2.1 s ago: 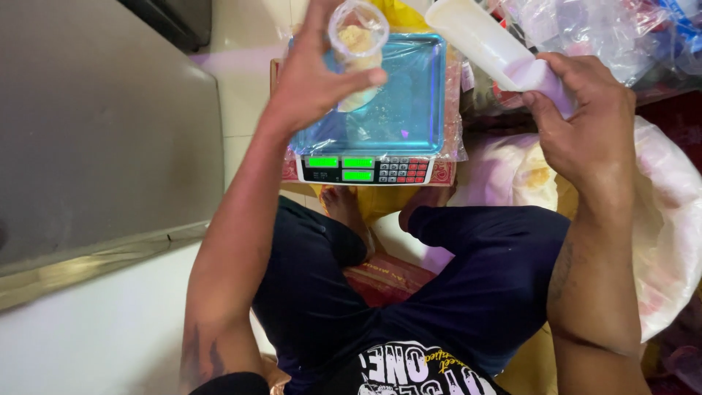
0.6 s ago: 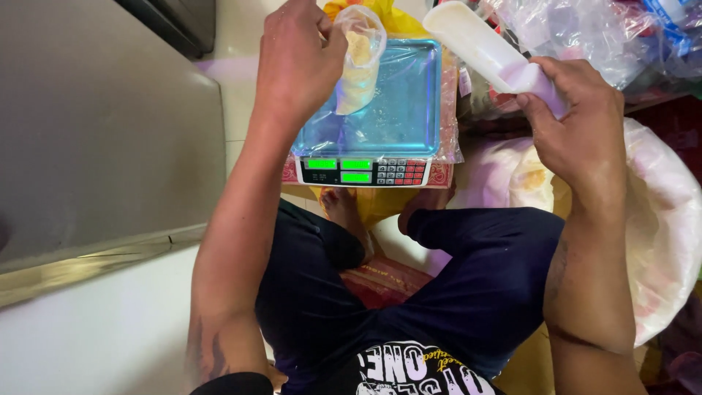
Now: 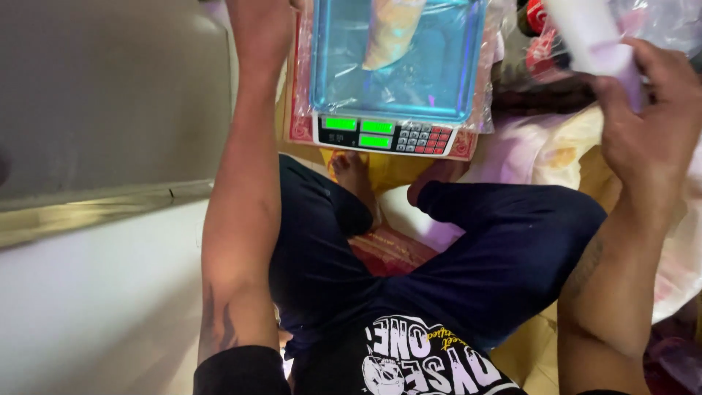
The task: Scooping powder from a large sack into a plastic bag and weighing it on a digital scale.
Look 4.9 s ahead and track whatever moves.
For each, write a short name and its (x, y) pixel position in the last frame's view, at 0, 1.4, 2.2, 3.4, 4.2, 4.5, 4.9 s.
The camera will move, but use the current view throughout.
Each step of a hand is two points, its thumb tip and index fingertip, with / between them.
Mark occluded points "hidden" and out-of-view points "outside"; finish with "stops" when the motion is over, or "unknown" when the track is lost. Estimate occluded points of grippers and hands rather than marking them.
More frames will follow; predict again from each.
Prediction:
white plastic scoop: (595, 38) hidden hidden hidden (637, 243) (648, 248) (666, 222)
left hand: outside (201, 32)/(201, 48) (202, 32)/(206, 42) (263, 1)/(271, 10) (278, 1)/outside outside outside
right hand: (605, 89)/(622, 45) (606, 201)/(616, 199) (580, 218)/(600, 210) (597, 198)/(611, 193) (630, 281)/(646, 273) (644, 290)/(655, 277) (667, 271)/(697, 252)

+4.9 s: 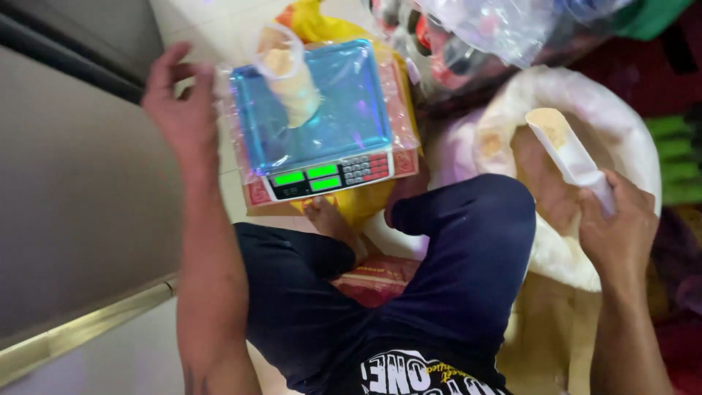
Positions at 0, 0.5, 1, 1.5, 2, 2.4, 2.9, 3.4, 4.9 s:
white plastic scoop: (569, 156) (420, 77) (333, 59) (304, 51) (262, 53) (259, 54) (265, 37) (440, 40) (552, 165)
clear plastic bag of powder: (288, 77) (279, 80) (279, 82) (281, 84) (278, 87) (281, 92) (272, 85) (274, 63) (282, 83)
left hand: (207, 72)/(191, 45) (245, 58)/(229, 34) (240, 58)/(220, 28) (241, 60)/(210, 21) (242, 58)/(210, 23) (244, 64)/(214, 29) (226, 61)/(197, 32) (263, 83)/(259, 66) (144, 87)/(146, 80)
right hand: (587, 196)/(603, 172) (465, 118)/(463, 75) (389, 78)/(375, 37) (355, 53)/(350, 14) (308, 28)/(312, 18) (311, 31)/(315, 21) (321, 19)/outside (487, 83)/(489, 37) (559, 196)/(564, 198)

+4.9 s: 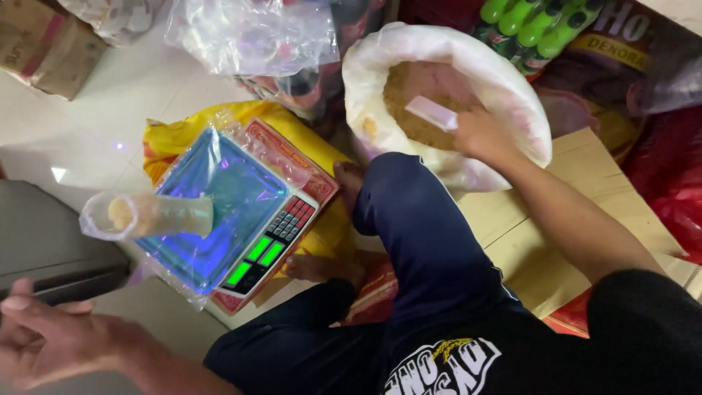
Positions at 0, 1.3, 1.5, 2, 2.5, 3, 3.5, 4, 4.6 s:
white plastic scoop: (434, 114) (424, 101) (427, 101) (445, 126) (352, 106) (113, 178) (60, 211) (40, 218) (52, 204)
clear plastic bag of powder: (148, 216) (148, 216) (148, 216) (148, 216) (148, 216) (127, 210) (134, 210) stops
left hand: (4, 304)/(8, 294) (22, 281)/(62, 279) (29, 274)/(74, 278) (46, 265)/(60, 257) (97, 239)/(20, 223) (73, 234)/(19, 228) (78, 230)/(11, 228) (76, 232)/(13, 231) (68, 235)/(13, 234)
right hand: (456, 136)/(462, 134) (429, 111)/(436, 101) (433, 113)/(441, 102) (465, 153)/(471, 139) (395, 128)/(386, 98) (164, 159)/(125, 130) (70, 175)/(54, 160) (53, 180)/(34, 167) (88, 177)/(44, 158)

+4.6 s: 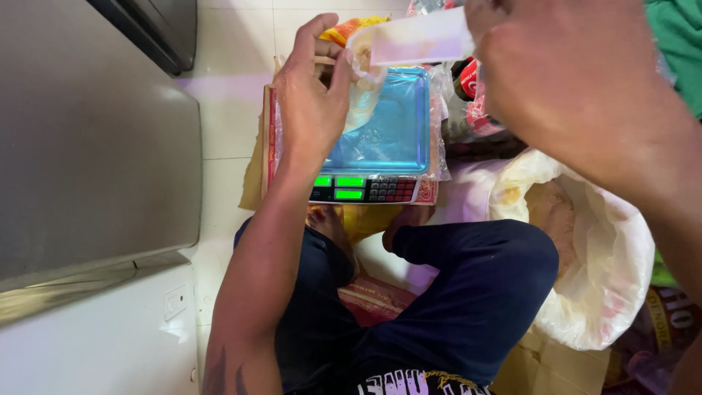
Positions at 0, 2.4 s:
white plastic scoop: (426, 38) (567, 226)
clear plastic bag of powder: (362, 81) (323, 71)
left hand: (350, 58)/(335, 19) (197, 105)/(199, 101)
right hand: (490, 53)/(481, 6) (564, 249)/(575, 248)

